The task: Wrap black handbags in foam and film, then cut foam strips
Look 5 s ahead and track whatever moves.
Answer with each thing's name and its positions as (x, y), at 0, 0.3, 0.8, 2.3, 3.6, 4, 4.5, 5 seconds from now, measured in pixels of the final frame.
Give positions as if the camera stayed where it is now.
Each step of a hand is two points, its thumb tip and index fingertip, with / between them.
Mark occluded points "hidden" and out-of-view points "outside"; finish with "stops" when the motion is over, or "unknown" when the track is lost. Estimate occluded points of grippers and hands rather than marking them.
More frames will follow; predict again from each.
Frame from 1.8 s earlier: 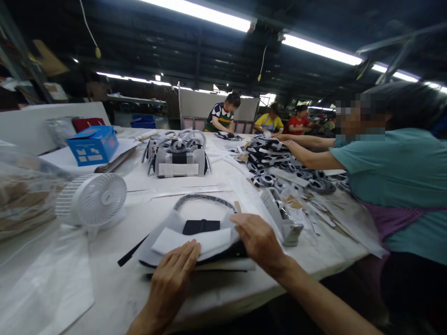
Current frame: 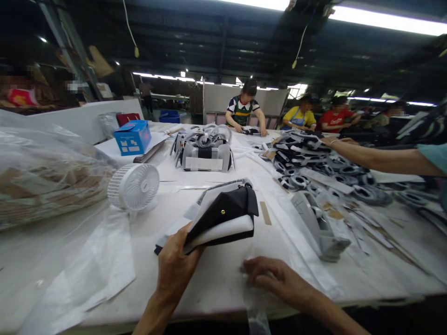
black handbag with white foam padding: (215, 216) (212, 212) (211, 211) (209, 212) (225, 226) (231, 246) (234, 247) (227, 248)
clear film strip: (253, 294) (258, 258) (257, 234) (252, 263) (257, 275) (263, 312) (264, 327) (260, 324)
left hand: (199, 238)/(194, 224) (199, 236)/(190, 224) (198, 235)/(186, 228) (196, 233)/(184, 228) (204, 245)/(202, 229) (226, 270)/(237, 255) (234, 272)/(242, 257) (227, 274)/(235, 258)
right hand: (255, 283)/(252, 286) (261, 275)/(261, 237) (255, 220)/(254, 216) (251, 247)/(247, 248) (240, 202)/(242, 203) (260, 191)/(260, 192) (233, 215)/(238, 209) (234, 210)/(241, 208)

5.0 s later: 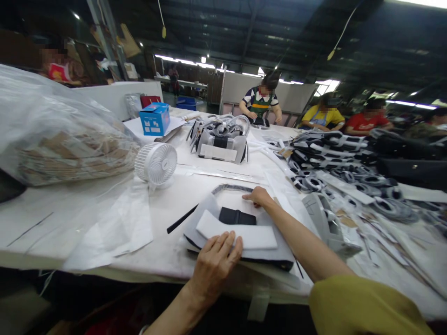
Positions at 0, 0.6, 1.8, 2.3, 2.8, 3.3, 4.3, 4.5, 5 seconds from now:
clear film strip: (259, 300) (265, 306) (265, 309) (268, 314) (272, 312) (273, 311) (265, 301) (261, 304) (262, 255)
left hand: (235, 252)/(243, 240) (236, 256)/(242, 243) (238, 256)/(243, 244) (246, 272)/(244, 247) (248, 264)/(247, 254) (252, 264)/(263, 249) (253, 264)/(265, 254) stops
right hand: (243, 200)/(250, 199) (244, 196)/(247, 197) (260, 243)/(265, 249) (259, 273)/(253, 260) (264, 270)/(253, 258) (268, 269)/(258, 262) (277, 302)/(259, 294) (276, 309)/(256, 304) (274, 268)/(263, 268)

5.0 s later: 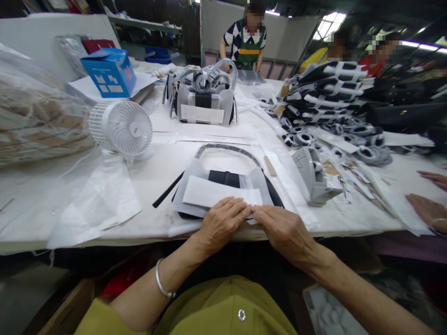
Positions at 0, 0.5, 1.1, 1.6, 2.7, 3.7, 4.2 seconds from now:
clear film strip: (250, 208) (247, 197) (248, 194) (248, 196) (246, 192) (251, 198) (248, 192)
left hand: (244, 219)/(252, 210) (249, 220)/(248, 212) (244, 204)/(247, 209) (248, 212)/(245, 211) (242, 213)/(251, 211) stops
right hand: (261, 218)/(251, 219) (251, 204)/(253, 209) (262, 218)/(259, 223) (261, 212)/(260, 221) (248, 203)/(254, 206) (268, 218)/(263, 218) (258, 217)/(249, 206)

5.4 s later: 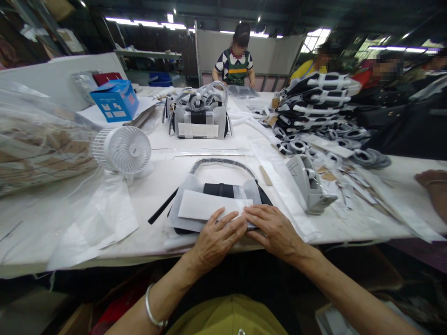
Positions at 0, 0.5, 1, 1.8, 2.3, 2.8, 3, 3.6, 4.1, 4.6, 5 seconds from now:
clear film strip: (240, 201) (240, 200) (244, 204) (243, 203) (243, 208) (239, 209) (241, 207) (242, 205) (243, 205) (243, 209) (238, 212)
small piece of clear tape: hidden hidden hidden (328, 210) (251, 217) (239, 210) (243, 203) hidden hidden hidden hidden
small piece of clear tape: hidden hidden hidden hidden hidden hidden hidden (324, 188) (338, 189) (325, 228) (236, 220)
left hand: (237, 237)/(246, 227) (234, 231)/(246, 221) (224, 227)/(246, 221) (228, 228)/(246, 222) (235, 232)/(246, 223) (236, 232)/(245, 223) (235, 231)/(245, 223) (227, 227)/(246, 222) (228, 228)/(246, 222) (229, 227)/(238, 210) (232, 227)/(240, 223)

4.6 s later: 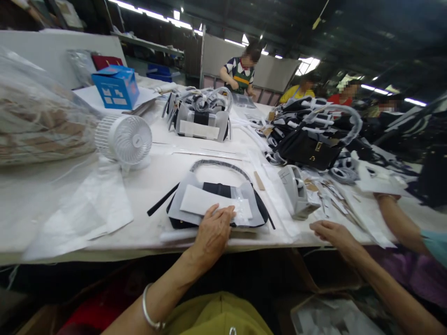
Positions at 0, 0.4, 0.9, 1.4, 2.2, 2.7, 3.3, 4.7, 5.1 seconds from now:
clear film strip: (242, 207) (237, 210) (233, 212) hidden hidden hidden hidden (240, 205) (242, 206)
small piece of clear tape: (309, 229) (236, 217) (233, 212) hidden hidden hidden hidden hidden hidden
left hand: (227, 223)/(237, 208) (230, 223)/(238, 220) (228, 224)/(238, 219) (229, 223)/(237, 220) (230, 223)/(234, 225) (232, 225)/(235, 219) (176, 231)/(166, 205) (181, 225)/(190, 216) (185, 230)/(194, 217)
right hand: (310, 221)/(315, 228) (243, 220)/(245, 221) (240, 214)/(240, 216) unknown

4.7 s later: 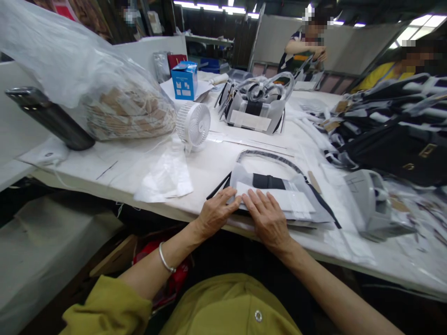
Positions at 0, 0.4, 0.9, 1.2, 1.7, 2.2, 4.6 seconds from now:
clear film strip: (296, 200) (299, 201) (300, 203) (301, 205) (301, 204) (309, 202) hidden
left hand: (232, 203)/(241, 198) (237, 209)/(245, 199) (237, 205)/(247, 197) (240, 205)/(246, 197) (237, 201)/(246, 194) (247, 190)/(249, 188) unknown
right hand: (255, 209)/(243, 195) (253, 210)/(246, 196) (251, 211)/(247, 194) (244, 216)/(247, 194) (250, 206)/(248, 190) (253, 200)/(253, 186) (334, 218)/(330, 208)

